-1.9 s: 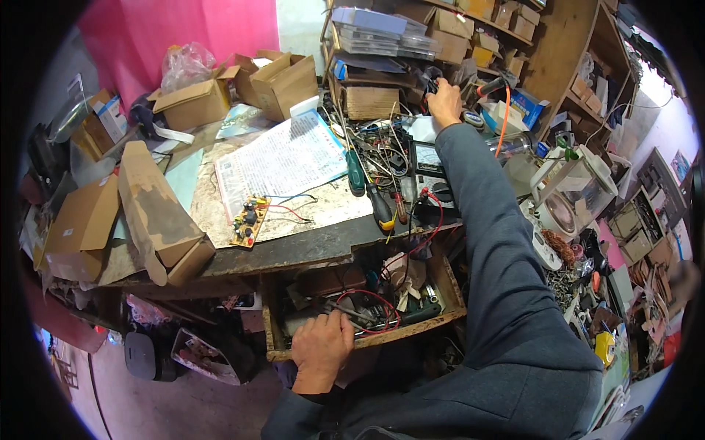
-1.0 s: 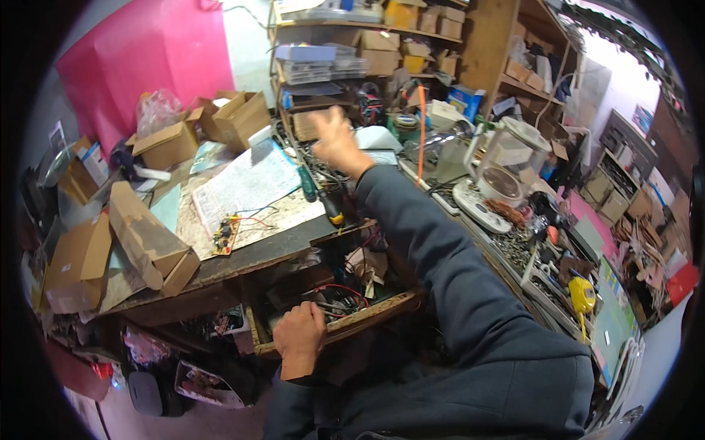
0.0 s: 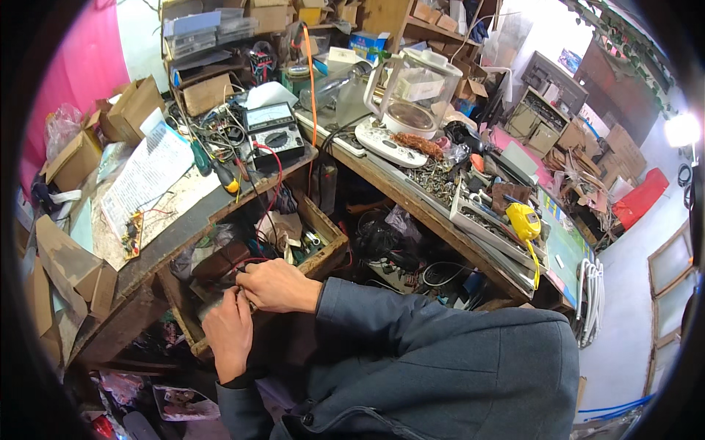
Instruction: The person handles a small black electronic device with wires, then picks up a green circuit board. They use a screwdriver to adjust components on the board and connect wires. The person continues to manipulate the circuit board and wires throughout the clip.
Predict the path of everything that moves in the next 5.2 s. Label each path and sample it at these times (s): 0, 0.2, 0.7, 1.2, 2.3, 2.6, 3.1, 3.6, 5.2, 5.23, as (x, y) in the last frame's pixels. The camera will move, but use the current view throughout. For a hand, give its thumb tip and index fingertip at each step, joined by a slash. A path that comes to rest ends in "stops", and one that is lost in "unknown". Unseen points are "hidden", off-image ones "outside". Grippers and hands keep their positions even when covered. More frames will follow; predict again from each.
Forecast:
left hand: (240, 294)/(237, 293) (238, 296)/(235, 292) (295, 355)/(283, 342) (283, 350)/(290, 352) stops
right hand: (246, 291)/(252, 285) (245, 291)/(250, 285) (250, 281)/(250, 276) (248, 275)/(256, 273) (248, 277)/(244, 264) (249, 275)/(248, 262) stops

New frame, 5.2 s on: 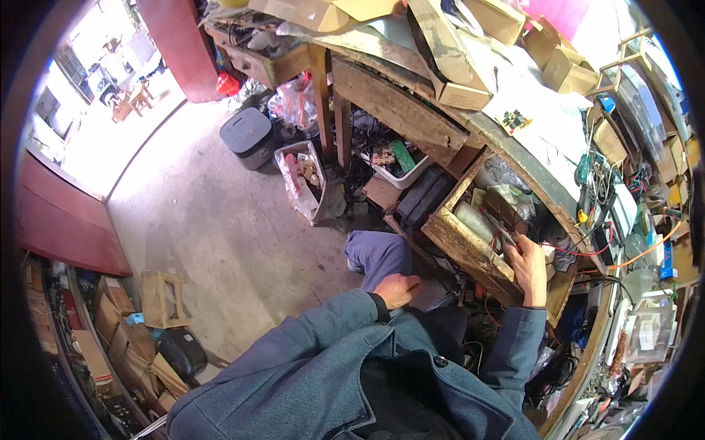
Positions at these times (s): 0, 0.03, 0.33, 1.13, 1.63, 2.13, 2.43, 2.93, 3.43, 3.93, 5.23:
left hand: (419, 289)/(418, 286) (419, 289)/(418, 286) (419, 288)/(418, 285) (404, 216)/(407, 219) (399, 156)/(397, 153) (397, 140)/(394, 136) (396, 139)/(393, 134) (395, 139)/(391, 133) (394, 136)/(391, 130) (390, 142)/(386, 135) (387, 127)/(383, 118)
right hand: (508, 247)/(514, 243) (508, 247)/(514, 243) (508, 246)/(515, 246) (441, 216)/(450, 207) (412, 190)/(422, 192) (408, 203)/(417, 196) (410, 200)/(418, 197) (412, 206)/(418, 197) (410, 202)/(418, 192) (411, 195)/(420, 193) (418, 189)/(426, 188)

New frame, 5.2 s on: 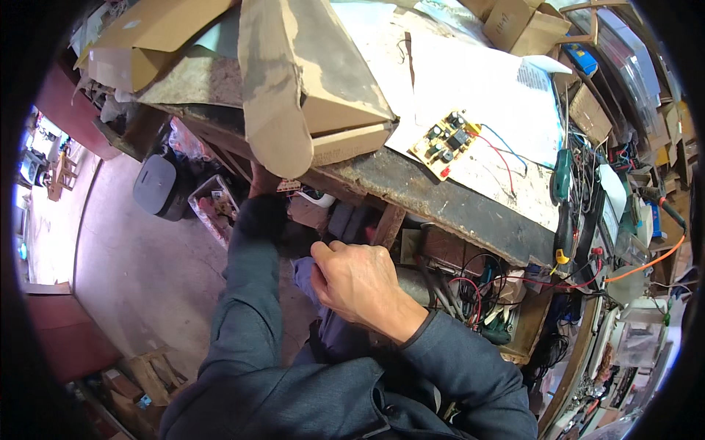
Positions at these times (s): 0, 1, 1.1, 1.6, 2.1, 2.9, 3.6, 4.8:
green circuit board in tan housing with wires: hidden (199, 257) (164, 270) (338, 408) (424, 346) (439, 307) (497, 287) (407, 301)
left hand: (287, 143)/(280, 131) (140, 253)/(203, 185) (93, 258)/(167, 172) (244, 414)/(344, 370) (430, 326)/(461, 329) (430, 310)/(442, 274) (304, 226)/(312, 215) (293, 282)/(296, 281)
right hand: (321, 269)/(332, 264) (319, 249)/(324, 239) (319, 246)/(324, 237) (309, 255)/(300, 215) (483, 247)/(469, 250) (556, 262)/(548, 254) (526, 279)/(534, 274) (441, 267)/(469, 261)

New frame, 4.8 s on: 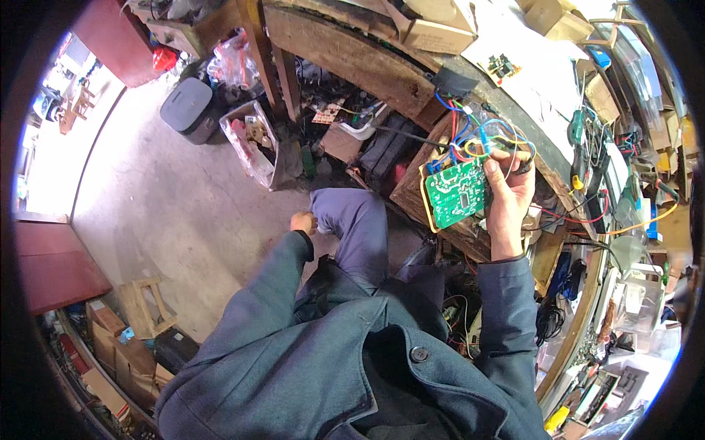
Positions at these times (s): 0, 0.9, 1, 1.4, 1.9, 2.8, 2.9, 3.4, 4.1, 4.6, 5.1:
green circuit board in tan housing with wires: (456, 194) (394, 150) (397, 154) (403, 165) (402, 163) (395, 158) (396, 158) (395, 158) (379, 153) (679, 180) (619, 201)
small rectangular green circuit board: (307, 161) (307, 161) (307, 161) (316, 161) (307, 148) (351, 108) (351, 108) (351, 108) hidden hidden hidden
small beige circuit board: (327, 111) (327, 111) (327, 111) (327, 111) (327, 111) (335, 114) (341, 104) hidden hidden hidden hidden
black power cord with plug: (402, 133) hidden hidden hidden hidden hidden hidden hidden hidden (487, 84) (521, 47)
left hand: (312, 213)/(315, 213) (337, 185)/(336, 185) (334, 185)/(331, 185) (317, 172)/(316, 169) (306, 155)/(303, 150) (326, 114)/(326, 112) (338, 103)/(339, 100) (350, 140)/(352, 139) (373, 171)/(374, 155) (344, 150)/(340, 145) (399, 133)/(406, 137)
right hand: (489, 162)/(511, 162) (411, 128)/(431, 118) (417, 137)/(435, 124) (424, 152)/(443, 137) (424, 147)/(442, 133) (413, 139)/(424, 123) (414, 139)/(426, 125) (409, 134)/(424, 129) (425, 113)/(461, 121) (688, 202)/(686, 219) (645, 215)/(643, 236)

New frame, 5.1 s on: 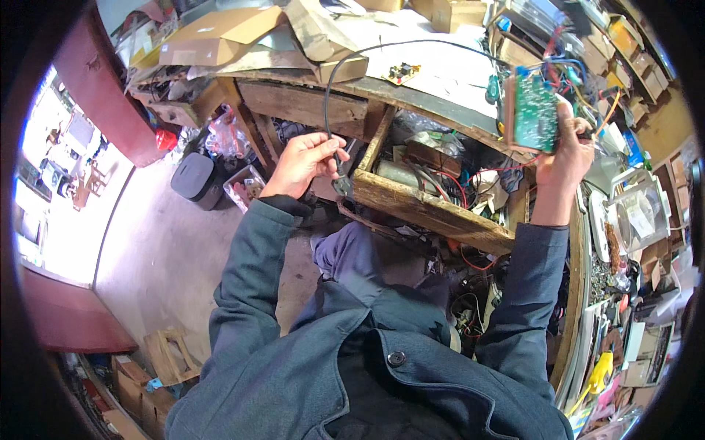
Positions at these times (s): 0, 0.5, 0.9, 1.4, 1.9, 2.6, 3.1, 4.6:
green circuit board in tan housing with wires: (533, 112) (458, 157) (433, 161) (413, 164) (403, 153) (402, 158) (397, 159) (405, 159)
black power cord with plug: (369, 48) (436, 71) (470, 66) stops
left hand: (334, 141)/(343, 145) (403, 132)/(408, 134) (400, 130)/(402, 123) (407, 156)/(409, 134) (397, 133)/(399, 118) (396, 135)/(400, 124) (395, 137)/(400, 125) (402, 140)/(401, 124)
right hand: (564, 107)/(577, 127) (488, 132)/(518, 137) (462, 142)/(488, 141) (484, 148)/(488, 148) (461, 174)/(471, 167) (462, 178)/(463, 169) (462, 173)/(465, 165) (468, 155)/(470, 138)

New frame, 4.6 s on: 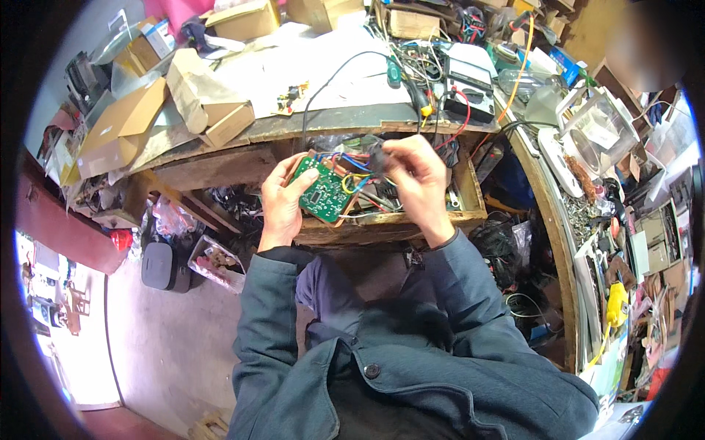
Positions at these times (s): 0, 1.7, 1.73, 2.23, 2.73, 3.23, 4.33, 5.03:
green circuit board in tan housing with wires: (324, 190) (336, 181) (336, 180) (322, 179) (314, 168) (325, 172) (326, 177) (326, 178)
long screwdriver with black and yellow handle: (421, 99) (421, 99) (421, 99) (421, 99) (426, 92) (437, 60) (448, 115) (446, 124)
left hand: (314, 171)/(309, 154) (328, 187)/(318, 153) (328, 187)/(318, 153) (319, 176)/(314, 149) (305, 163)/(304, 142) (316, 165)/(317, 146) (318, 170)/(308, 149) (318, 172)/(307, 149)
right hand: (385, 160)/(380, 142) (345, 198)/(344, 168) (345, 197)/(344, 168) (335, 203)/(345, 159) (424, 92)/(425, 84) (431, 58)/(432, 56) (553, 48)/(580, 33) (560, 63)/(592, 42)

